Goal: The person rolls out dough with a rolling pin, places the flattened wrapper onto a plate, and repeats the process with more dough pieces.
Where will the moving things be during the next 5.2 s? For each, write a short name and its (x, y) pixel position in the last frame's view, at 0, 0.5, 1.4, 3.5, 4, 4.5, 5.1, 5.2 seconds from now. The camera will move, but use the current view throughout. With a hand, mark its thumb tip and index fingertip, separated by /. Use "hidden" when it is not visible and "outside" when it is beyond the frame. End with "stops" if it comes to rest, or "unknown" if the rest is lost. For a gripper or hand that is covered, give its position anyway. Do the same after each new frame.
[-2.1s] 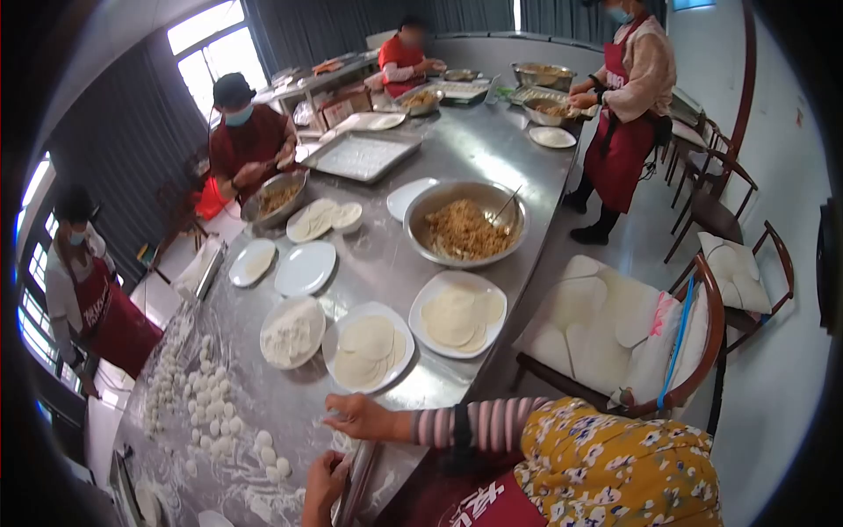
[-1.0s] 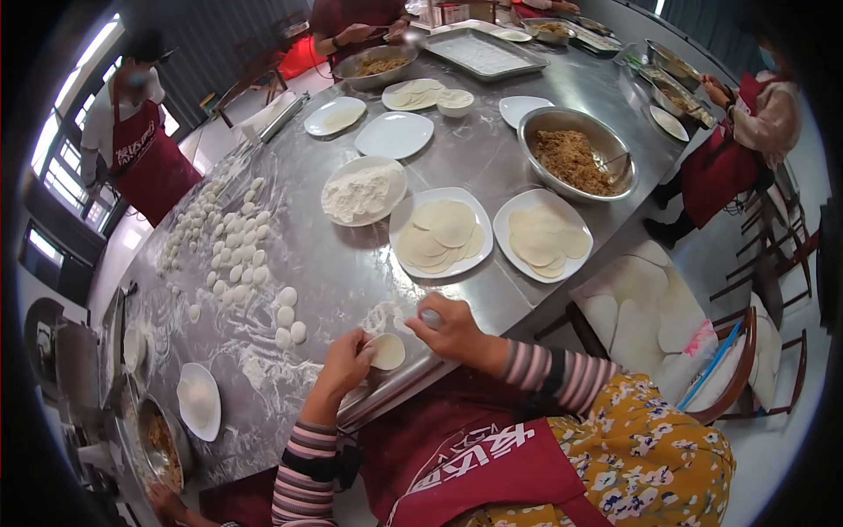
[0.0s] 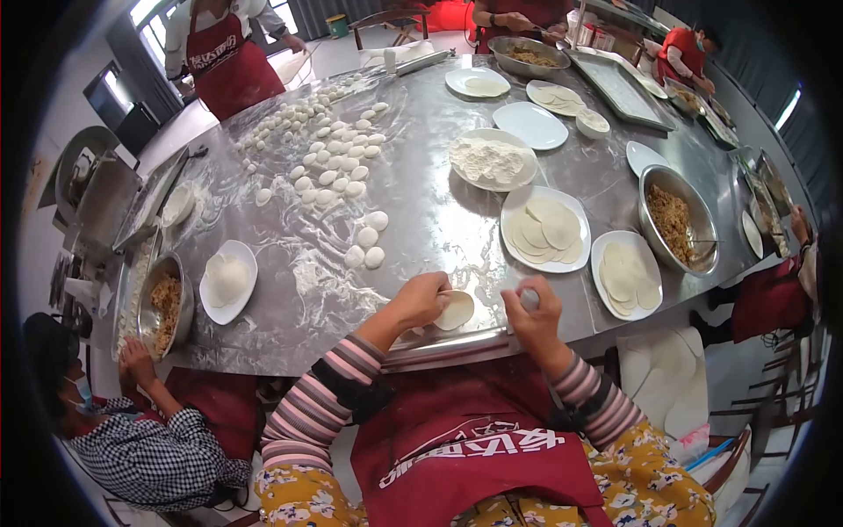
steel rolling pin with handle: (450, 347) (449, 344) (449, 328) (464, 322) stops
round dough wrapper: (453, 310) (453, 310) (442, 307) (533, 217) stops
right hand: (502, 293)/(520, 291) (504, 289)/(519, 291) (490, 262)/(505, 260) unknown

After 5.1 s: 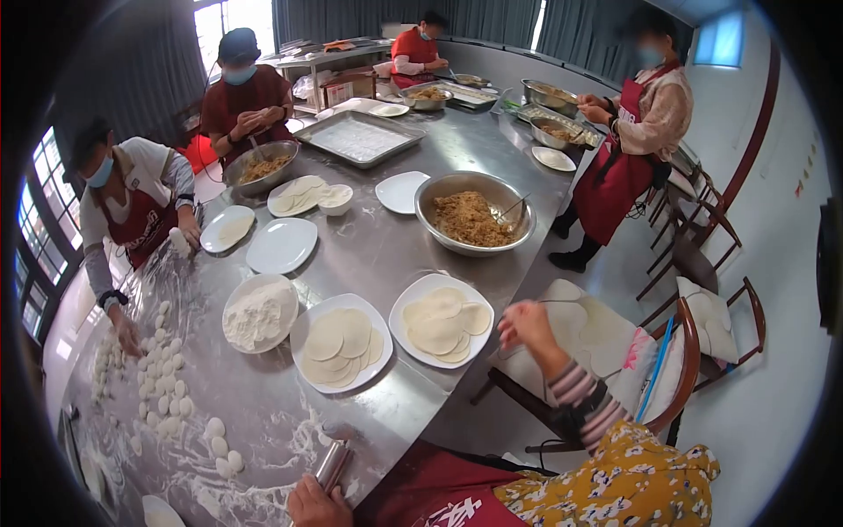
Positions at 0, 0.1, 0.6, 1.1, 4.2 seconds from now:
steel rolling pin with handle: (323, 480) (323, 480) (323, 480) (323, 480) (324, 500)
white plate of stacked wrappers: (441, 321) (441, 321) (440, 319) (433, 292) (436, 293)
left hand: (338, 487)/(313, 480) (337, 488)/(314, 481) (339, 487)/(313, 479) (338, 489)/(311, 477) outside
right hand: (505, 306)/(504, 313) (493, 330)/(492, 337) (486, 341)/(479, 346) (473, 311)/(473, 321) (333, 446)/(329, 420)

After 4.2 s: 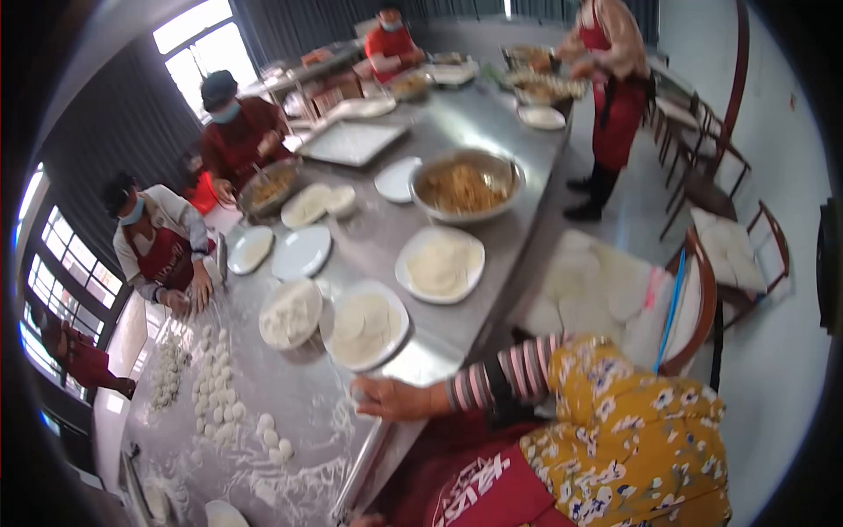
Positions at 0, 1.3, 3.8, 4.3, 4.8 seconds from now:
steel rolling pin with handle: (361, 466) hidden hidden hidden (369, 451)

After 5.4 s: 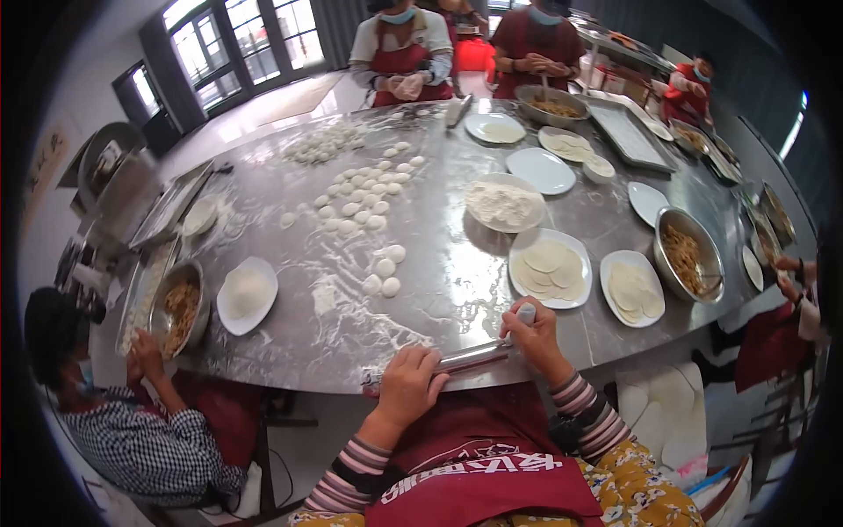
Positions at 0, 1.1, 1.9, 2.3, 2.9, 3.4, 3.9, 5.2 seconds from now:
steel rolling pin with handle: (450, 361) (441, 361) (461, 347) (474, 339) (478, 336) (482, 334) (469, 346) (446, 360)
bunch of small dough pieces: (362, 196) (362, 196) (373, 212) (376, 220) (397, 221) (394, 237) (405, 243) (413, 258)
left hand: (443, 377)/(434, 359) (305, 216)/(286, 211) (339, 187)/(329, 173) (377, 177)/(371, 161) (416, 171)/(413, 150) (424, 207)/(433, 190) (393, 221)/(395, 203) (414, 237)/(404, 212)
right hand: (505, 323)/(510, 312) (506, 311)/(511, 310) (502, 309)/(507, 302) (497, 307)/(503, 299) (493, 304)/(500, 298) (496, 310)/(502, 303) (500, 310)/(507, 305) (504, 321)/(510, 316)

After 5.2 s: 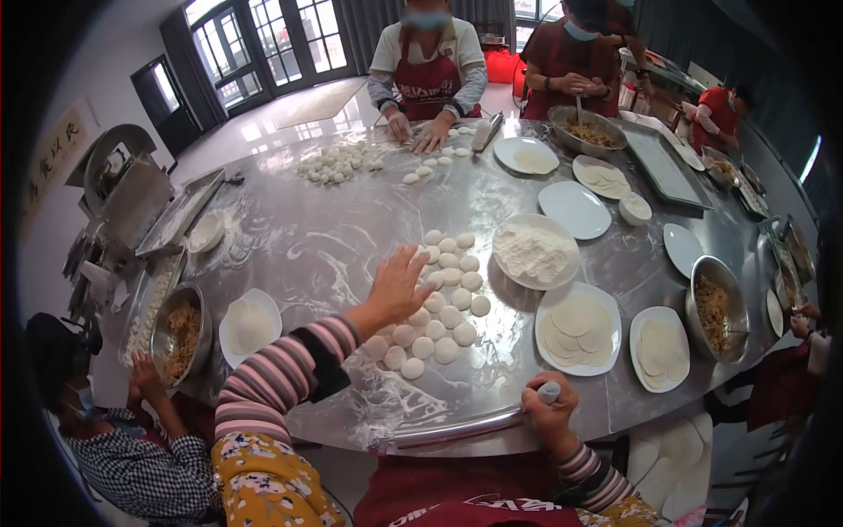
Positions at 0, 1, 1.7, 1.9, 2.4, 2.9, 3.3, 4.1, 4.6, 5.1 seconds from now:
steel rolling pin with handle: (458, 428) (459, 433) (457, 435) (457, 434) (459, 435) (458, 438) (473, 444) (461, 438) (462, 434) (466, 424)
round piece of dough: hidden (412, 367) (418, 379) (418, 379) (418, 379) hidden hidden (463, 402) (471, 407) (473, 398)
left hand: (433, 289)/(424, 257) (408, 370)/(389, 371) (358, 367)/(356, 355) (343, 347)/(332, 326) (385, 419)/(388, 376) (465, 389)/(483, 368) (454, 396)/(469, 384) (461, 400)/(458, 393) (468, 404)/(463, 396) (472, 400)/(468, 396)
right hand: (525, 393)/(532, 389) (528, 395)/(535, 392) (531, 400)/(537, 403) (534, 399)/(538, 401) (533, 401)/(537, 404) (530, 401)/(534, 399) (529, 399)/(538, 396) (526, 395)/(535, 389) (523, 376)/(535, 376) (520, 366)/(532, 365)

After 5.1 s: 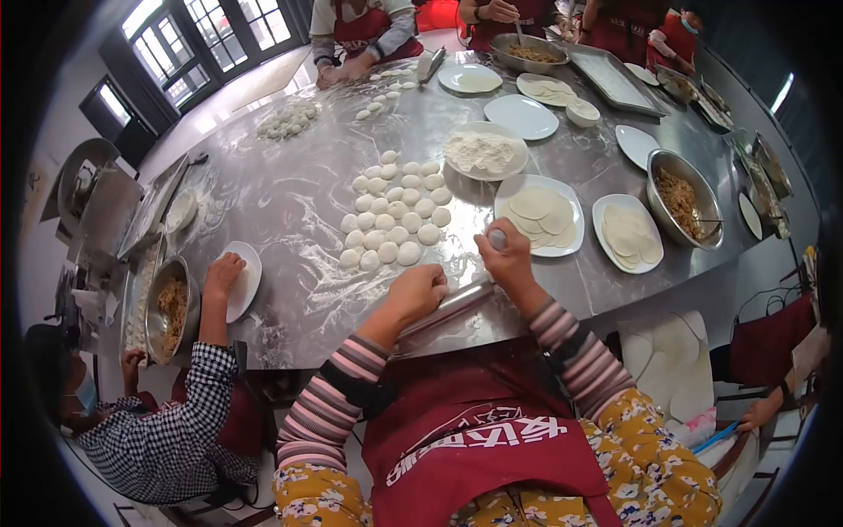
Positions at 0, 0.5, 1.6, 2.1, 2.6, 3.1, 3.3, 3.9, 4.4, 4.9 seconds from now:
steel rolling pin with handle: (441, 311) (441, 308) (441, 323) (443, 310) (444, 306) (444, 308) (444, 332) (452, 335) (453, 325) (447, 331)
round piece of dough: (447, 292) (447, 283) (455, 298) (457, 287) (453, 281) (450, 298) (449, 305) (466, 293) (553, 224) (553, 224)
round piece of dough: hidden hidden hidden hidden hidden hidden (441, 217) (441, 217) (443, 196) (448, 269)
left hand: (444, 290)/(440, 288) (445, 289)/(442, 285) (445, 298)/(439, 295) (446, 285)/(442, 280) (452, 285)/(448, 282) (451, 283)/(449, 280) (437, 291)/(436, 287) (473, 276)/(474, 270) (455, 222)/(461, 203) (448, 268)/(443, 262)
right hand: (481, 244)/(492, 241) (479, 238)/(490, 236) (492, 253)/(502, 254) (483, 242)/(494, 238) (479, 235)/(491, 234) (481, 240)/(492, 235) (499, 272)/(510, 270) (505, 290)/(515, 287) (501, 282)/(512, 278) (500, 281)/(511, 279)

